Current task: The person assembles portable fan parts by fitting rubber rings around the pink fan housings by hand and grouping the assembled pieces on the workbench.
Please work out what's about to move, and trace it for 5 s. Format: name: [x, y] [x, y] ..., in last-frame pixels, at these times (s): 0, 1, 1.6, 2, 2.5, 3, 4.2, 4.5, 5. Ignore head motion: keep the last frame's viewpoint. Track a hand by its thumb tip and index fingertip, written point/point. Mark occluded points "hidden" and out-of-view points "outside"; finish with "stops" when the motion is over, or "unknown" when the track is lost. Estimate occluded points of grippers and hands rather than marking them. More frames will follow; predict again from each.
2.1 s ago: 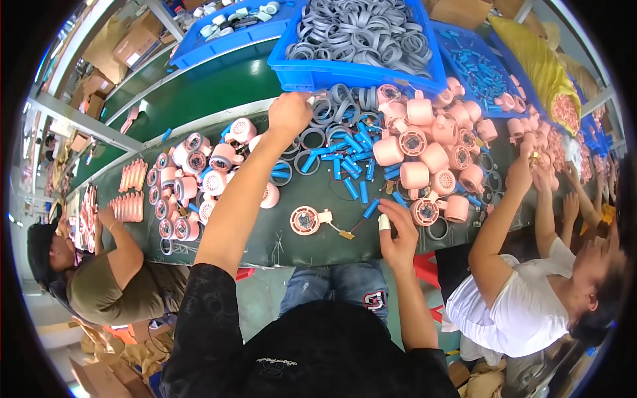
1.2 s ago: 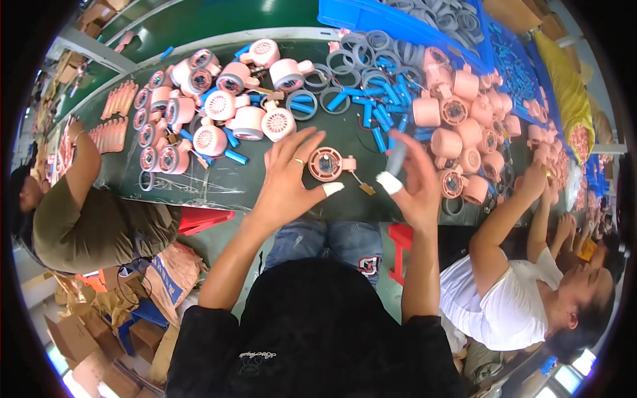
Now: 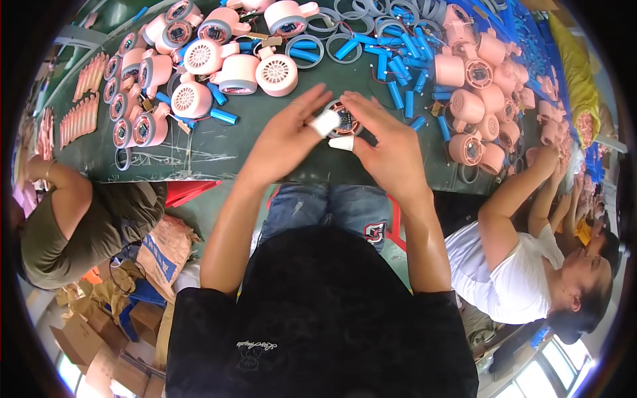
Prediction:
pink fan housing: [342, 118] [342, 120] [345, 104] [329, 117] [122, 70] [125, 66] [129, 61] stops
gray rubber ring: [341, 117] [342, 120] [344, 103] [326, 98] [120, 66] [123, 64] [127, 59] stops
pink fan housing: hidden hidden hidden hidden [492, 52] [515, 53] [343, 112] stops
gray rubber ring: hidden hidden hidden hidden hidden hidden hidden outside [376, 55]
left hand: [328, 130]/[326, 92] [328, 122]/[333, 90] [350, 126]/[338, 84] [337, 128]/[331, 80] [143, 75]/[122, 59] [137, 75]/[124, 51] [355, 128]/[342, 90] [360, 135]/[345, 89] [359, 99]/[346, 60]
right hand: [358, 137]/[345, 98] [360, 117]/[358, 100] [359, 93]/[354, 97] [391, 100]/[364, 102] [487, 66]/[496, 48] [506, 56]/[527, 44] [402, 118]/[394, 103] [369, 14]/outside [406, 65]/[403, 40]

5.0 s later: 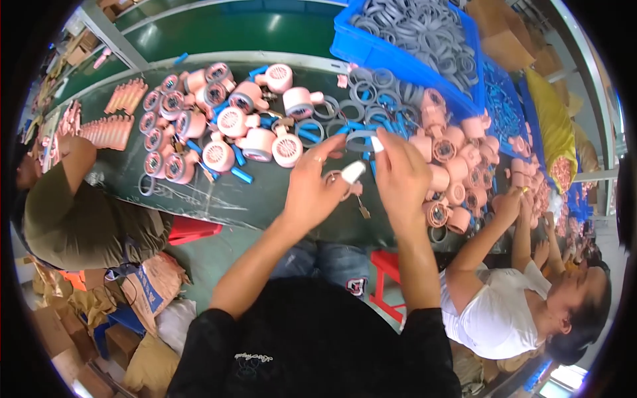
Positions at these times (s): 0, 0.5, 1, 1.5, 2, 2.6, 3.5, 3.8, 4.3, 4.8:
pink fan housing: [336, 184] [336, 184] [336, 184] [332, 184] [335, 185] [336, 183] [341, 182] [338, 180] [341, 189] [356, 204]
gray rubber ring: [361, 141] [363, 197] [369, 190] [352, 186] [343, 186] [335, 183] [341, 183] [338, 180] [354, 187] [280, 131]
left hand: [347, 174]/[340, 143] [340, 189]/[368, 154] [338, 205]/[334, 156] [332, 203]/[331, 169] [332, 203]/[332, 168] [330, 187]/[329, 156] [329, 177]/[333, 155] [333, 174]/[336, 150] [333, 168]/[331, 163] [348, 180]/[340, 178]
right hand: [383, 149]/[381, 130] [363, 226]/[369, 178] [360, 211]/[373, 166] [355, 206]/[357, 166] [353, 204]/[350, 168] [350, 192]/[342, 168] [349, 168]/[344, 168] [352, 181]/[347, 167] [377, 188]/[353, 185] [364, 195]/[367, 186]

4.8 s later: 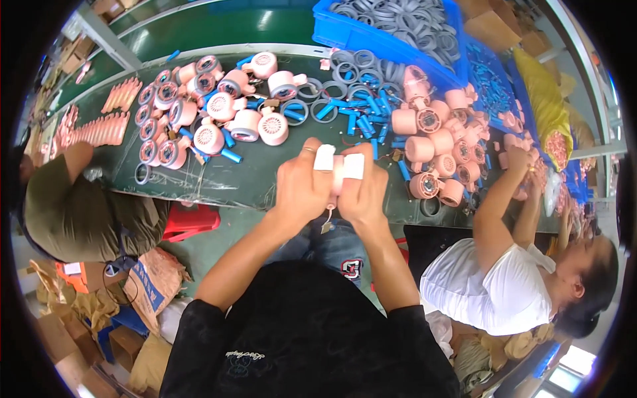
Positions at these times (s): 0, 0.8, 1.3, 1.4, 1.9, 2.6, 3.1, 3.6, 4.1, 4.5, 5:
pink fan housing: [337, 174] [177, 66] [163, 77] [162, 80] [164, 82] stops
gray rubber ring: [261, 110] [175, 63] [162, 75] [162, 78] [164, 79] stops
pink fan housing: [417, 90] [417, 90] [413, 87] [412, 87] [436, 64] [331, 113] [316, 155] stops
left hand: [328, 151]/[322, 152] [185, 74]/[173, 56] [179, 81]/[169, 70] [170, 85]/[164, 74] [186, 72]/[189, 48] [336, 147]/[325, 103] [327, 181]/[316, 146] [327, 181]/[316, 142] [337, 198]/[345, 185] [339, 206]/[350, 193] [341, 187]/[346, 174]
right hand: [345, 164]/[348, 157] [418, 106]/[434, 84] [427, 94]/[419, 86] [426, 94]/[418, 85] [459, 75]/[458, 67] [390, 151]/[341, 171] [417, 64]/[419, 54] [426, 32]/[423, 24] [367, 202]/[363, 146] [355, 216]/[370, 165] [348, 208]/[362, 185]

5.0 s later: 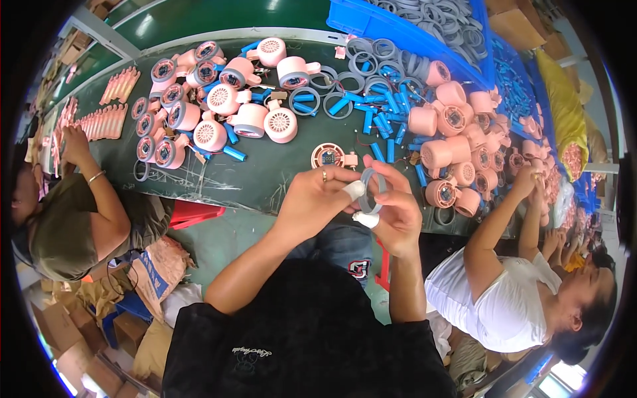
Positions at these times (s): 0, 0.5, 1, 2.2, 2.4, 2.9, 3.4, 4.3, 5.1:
pink fan housing: [328, 158] [328, 158] [328, 158] [344, 170] [344, 171] [342, 172] [342, 170] [341, 168] [336, 192]
gray rubber ring: [371, 191] [377, 184] [373, 191] [351, 173] [346, 172] [341, 170] [344, 168] [344, 159] [344, 181]
left hand: [354, 194]/[360, 178] [355, 204]/[369, 194] [346, 213]/[361, 203] [340, 190]/[335, 152] [342, 190]/[333, 153] [325, 185]/[333, 144] [329, 171]/[340, 142] [341, 155]/[345, 139] [314, 163]/[320, 161]
right hand: [361, 219]/[379, 198] [407, 182]/[378, 154] [392, 204]/[375, 158] [347, 194]/[357, 150] [357, 192]/[356, 152] [356, 183]/[345, 150] [357, 165]/[354, 155] [363, 163]/[355, 147] [357, 166]/[366, 160]

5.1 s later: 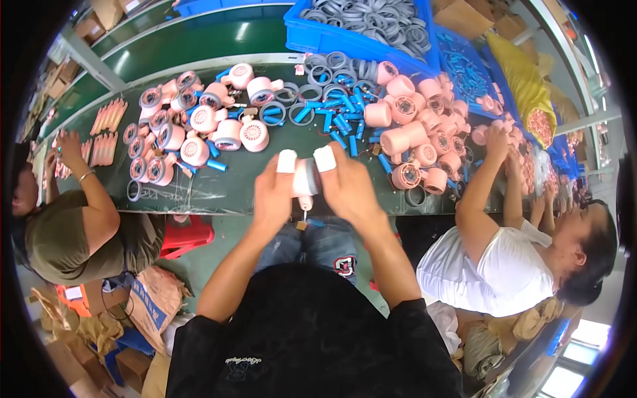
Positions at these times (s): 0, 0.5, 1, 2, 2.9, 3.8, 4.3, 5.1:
pink fan housing: [303, 178] [134, 120] [113, 133] hidden hidden hidden hidden hidden
gray rubber ring: [313, 176] [132, 118] [113, 131] hidden hidden hidden hidden hidden
pink fan housing: [377, 114] [380, 111] [368, 114] [299, 174] [302, 161] stops
gray rubber ring: hidden hidden hidden [378, 32] [315, 115] [326, 166] [342, 167] hidden
left hand: [283, 163]/[290, 163] [145, 127]/[128, 111] [128, 128]/[113, 113] [314, 186]/[310, 154] [307, 150]/[301, 123] [310, 193]/[326, 178] [311, 185]/[295, 142] [306, 181]/[294, 141]
right hand: [321, 160]/[329, 155] [392, 119]/[379, 98] [361, 134]/[383, 102] [378, 34]/[379, 24] [339, 115]/[326, 108] [334, 184]/[330, 138] [332, 185]/[342, 143] [373, 188]/[382, 166]

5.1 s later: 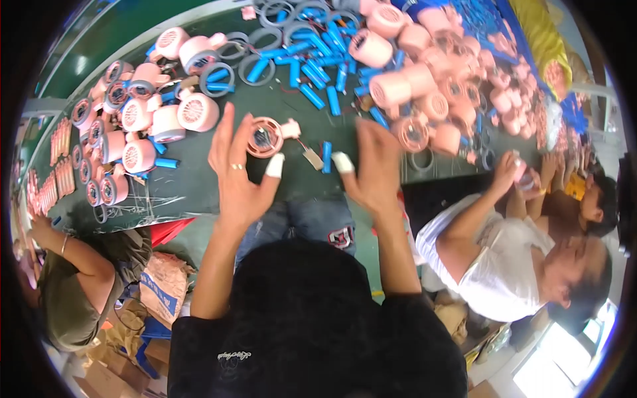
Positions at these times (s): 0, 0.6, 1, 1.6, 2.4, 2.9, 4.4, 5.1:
gray rubber ring: hidden [260, 71] [266, 68] [335, 158] [322, 175] [319, 169] [272, 139] [275, 138]
left hand: [279, 156]/[252, 113] [263, 46]/[264, 39] [278, 52]/[284, 43] [307, 187]/[328, 174] [300, 192]/[314, 187] [295, 188]/[305, 182] [276, 161]/[262, 124] [279, 161]/[264, 122]
right hand: [367, 156]/[378, 128] [371, 157]/[368, 135] [369, 155]/[371, 127] [359, 158]/[332, 112] [316, 218]/[331, 175] [313, 210]/[321, 131] [290, 156]/[269, 119] [291, 154]/[269, 113]

